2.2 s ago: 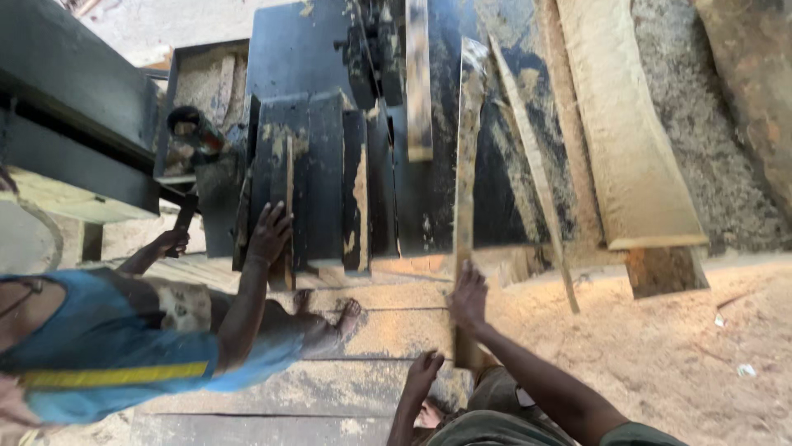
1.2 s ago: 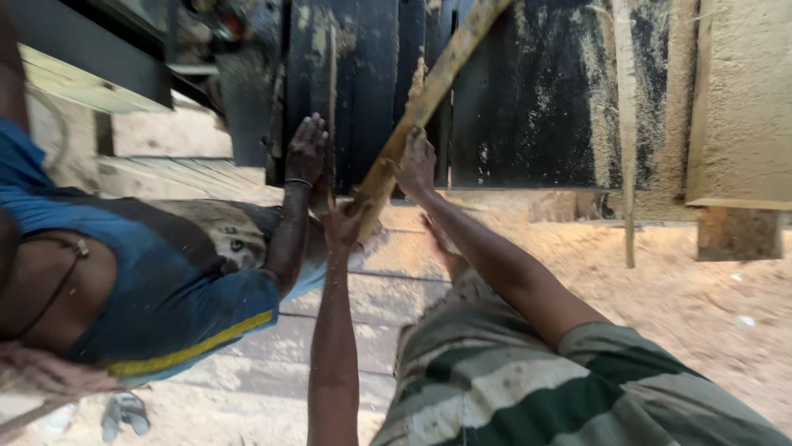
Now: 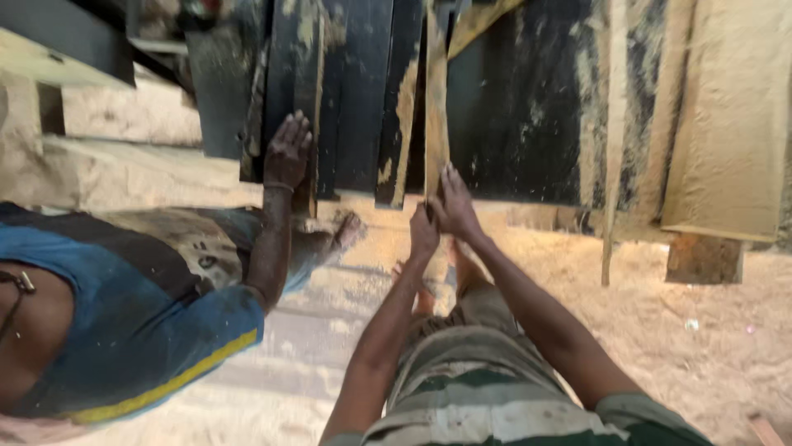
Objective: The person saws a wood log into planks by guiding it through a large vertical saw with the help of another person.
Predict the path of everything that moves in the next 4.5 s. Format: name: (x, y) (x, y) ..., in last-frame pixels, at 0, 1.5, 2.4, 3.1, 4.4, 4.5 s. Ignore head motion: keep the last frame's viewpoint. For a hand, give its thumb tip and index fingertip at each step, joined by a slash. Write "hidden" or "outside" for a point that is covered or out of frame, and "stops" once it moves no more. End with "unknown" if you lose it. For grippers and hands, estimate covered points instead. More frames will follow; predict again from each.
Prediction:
bark-edged wood strip: (436, 105) (436, 93) (443, 48) hidden (580, 89) (551, 82)
short wood offcut: (480, 22) (480, 22) (524, 80) (444, 100) (489, 48) (489, 48)
left hand: (434, 196)/(436, 201) (423, 187)/(424, 155) (456, 215)/(449, 199) (439, 210)/(417, 194) (470, 149)/(445, 115) (451, 197)/(431, 170)
right hand: (428, 191)/(444, 158) (435, 188)/(440, 154) (488, 173)/(527, 143) (423, 168)/(452, 140) (572, 143)/(606, 137) (585, 161)/(614, 152)

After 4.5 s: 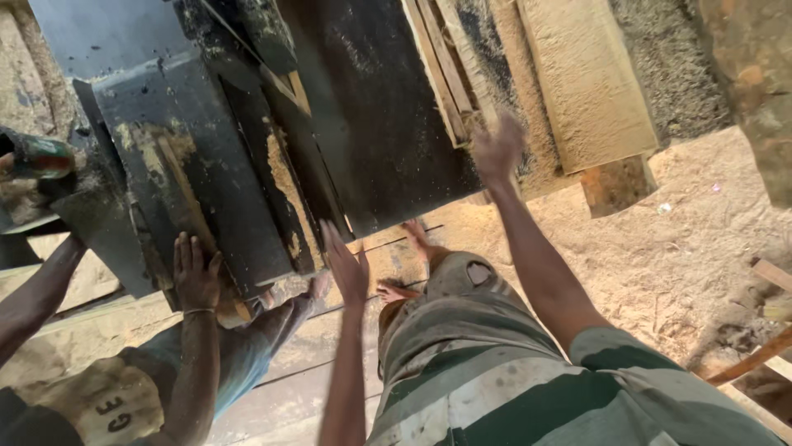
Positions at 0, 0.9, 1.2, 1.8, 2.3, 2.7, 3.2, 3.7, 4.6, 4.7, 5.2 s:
bark-edged wood strip: (443, 74) (443, 74) (443, 74) (443, 74) (443, 74) (406, 58) hidden hidden hidden hidden hidden
long thin wood strip: (475, 68) (333, 192) (303, 193) (269, 153) (311, 236) (339, 119) hidden hidden hidden hidden hidden
bundle of wood strips: hidden hidden hidden hidden hidden hidden (330, 74) (303, 212) outside hidden hidden
left hand: (363, 237)/(331, 222) (399, 354)/(390, 325) (343, 322)/(351, 336) (287, 255)/(297, 268) (357, 342)/(351, 317) (368, 240)/(364, 231) (356, 94)/(313, 104) (328, 279)/(327, 261) outside outside outside
right hand: (476, 137)/(498, 117) (353, 265)/(352, 266) (313, 261)/(323, 248) (266, 177)/(271, 169) (382, 172)/(386, 169) (403, 115)/(426, 75) (358, 123)/(371, 83) (311, 315)/(330, 266) outside outside outside

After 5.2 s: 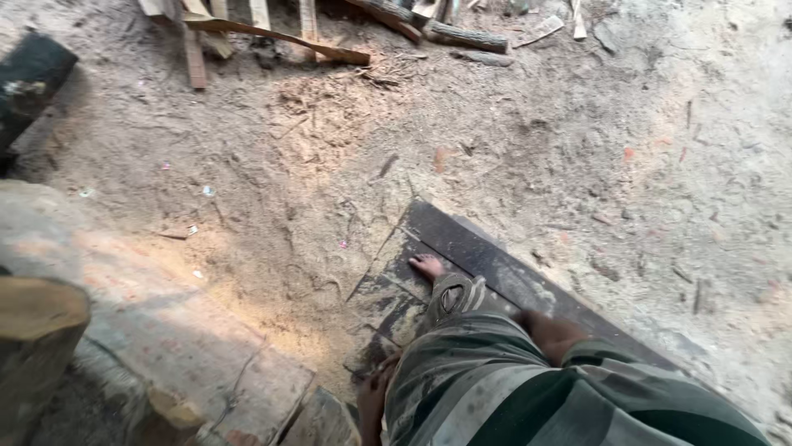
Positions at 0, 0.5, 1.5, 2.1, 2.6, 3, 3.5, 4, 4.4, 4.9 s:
wide wooden plank: outside outside outside (108, 92) (188, 110) (237, 156) (359, 241) (425, 265) (393, 266) (310, 263)
left hand: (386, 366)/(386, 373) (408, 180)/(400, 177) (325, 173)/(322, 177) (338, 204)/(339, 208) (364, 135)/(366, 144) (378, 101)/(379, 105) (495, 212)/(482, 204) (555, 213)/(540, 210) (545, 216)/(530, 209) (470, 216)/(453, 212)
right hand: (509, 207)/(520, 198) (472, 45)/(473, 50) outside (338, 109)/(352, 107) (345, 88)/(330, 64) (329, 66)/(305, 44) (483, 166)/(447, 140) (554, 175)/(513, 155) (523, 168)/(487, 143) (437, 159)/(397, 141)

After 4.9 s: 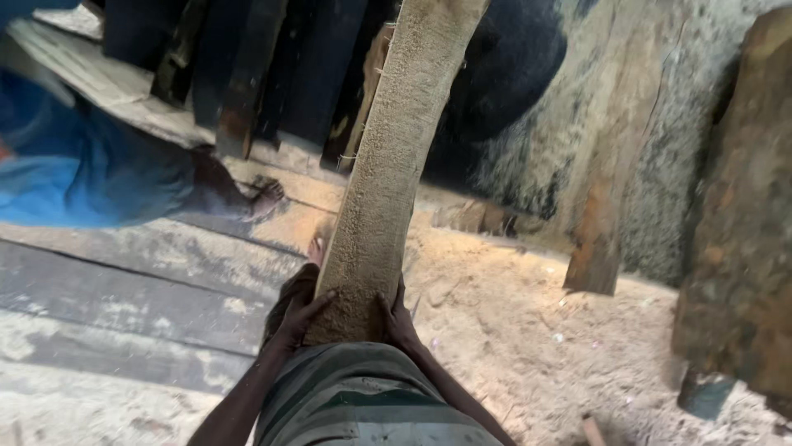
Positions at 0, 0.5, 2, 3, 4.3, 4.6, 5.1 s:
wide wooden plank: (390, 167) (447, 68) outside (433, 195) (434, 101) (446, 46) (437, 39)
left hand: (333, 298)/(333, 285) (395, 197)/(376, 175) (341, 291)/(329, 302) (388, 302)/(378, 301) (405, 244)/(377, 205) (449, 159)/(416, 103) (459, 81)/(427, 22)
right hand: (381, 297)/(404, 276) (444, 174)/(463, 160) (516, 5)/outside (420, 250)/(434, 232) (408, 189)/(438, 168) (432, 107)/(461, 94) (451, 40)/(464, 38)

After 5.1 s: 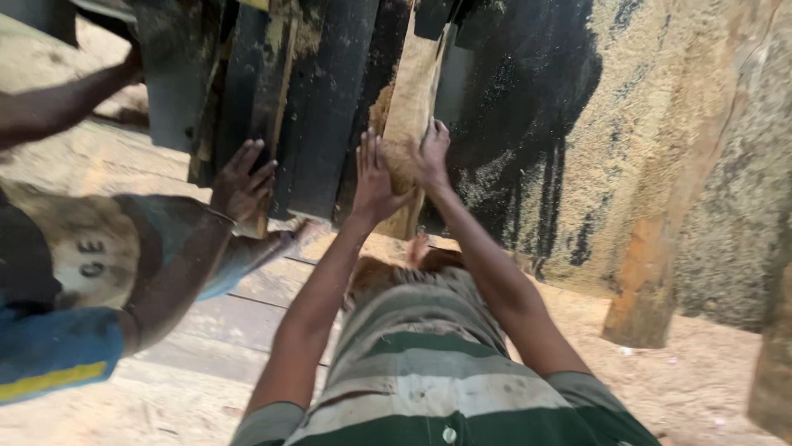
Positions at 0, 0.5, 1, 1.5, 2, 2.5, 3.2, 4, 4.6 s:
wide wooden plank: (411, 111) (436, 78) hidden hidden hidden hidden hidden hidden hidden
bark-covered edge slab: hidden hidden (523, 28) (523, 28) (499, 232) (389, 249) (343, 289) (338, 186) (429, 166)
short bark-covered offcut: hidden hidden hidden hidden hidden hidden (419, 266) (419, 266) (598, 270)
left hand: (422, 189)/(376, 135) (419, 176)/(380, 146) (357, 325)/(340, 319) (391, 314)/(380, 305) (376, 330)/(369, 316) (327, 303)/(317, 280) (352, 297)/(350, 283) (368, 268)/(378, 268) (324, 344)/(323, 354)
right hand: (410, 142)/(432, 125) (458, 92)/(464, 80) (512, 78)/(523, 46) (548, 97)/(575, 54) (456, 214)/(495, 191) (344, 229)/(385, 197) (357, 222)/(382, 182) (391, 178)/(395, 170) (557, 217)/(590, 214)

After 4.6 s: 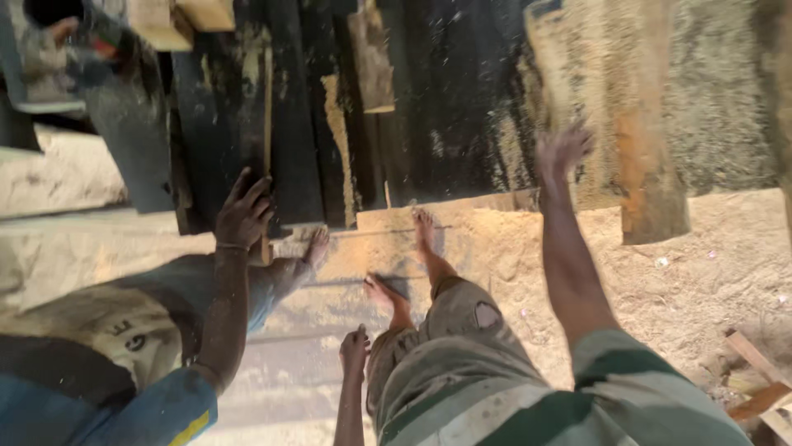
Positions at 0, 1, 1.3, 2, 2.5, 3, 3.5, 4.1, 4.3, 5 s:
bark-covered edge slab: (371, 56) (371, 56) (371, 56) (516, 37) (537, 81) (481, 133) hidden hidden hidden hidden
short bark-covered offcut: (553, 74) (344, 137) (352, 88) (399, 35) outside (443, 164) hidden hidden hidden hidden
bundle of wood offcuts: hidden hidden hidden hidden hidden hidden (443, 271) (537, 423) outside hidden
left hand: (365, 317)/(368, 329) (381, 226)/(391, 232) (395, 204)/(366, 190) (428, 112)/(383, 85) (441, 250)/(433, 241) (454, 211)/(435, 190) (408, 306)/(400, 295) outside/(467, 445) outside outside
right hand: (533, 119)/(562, 104) (372, 175)/(385, 153) (374, 136)/(386, 115) (502, 113)/(565, 67) (526, 141)/(539, 129) (461, 202)/(511, 168) (420, 371)/(439, 332) outside outside outside

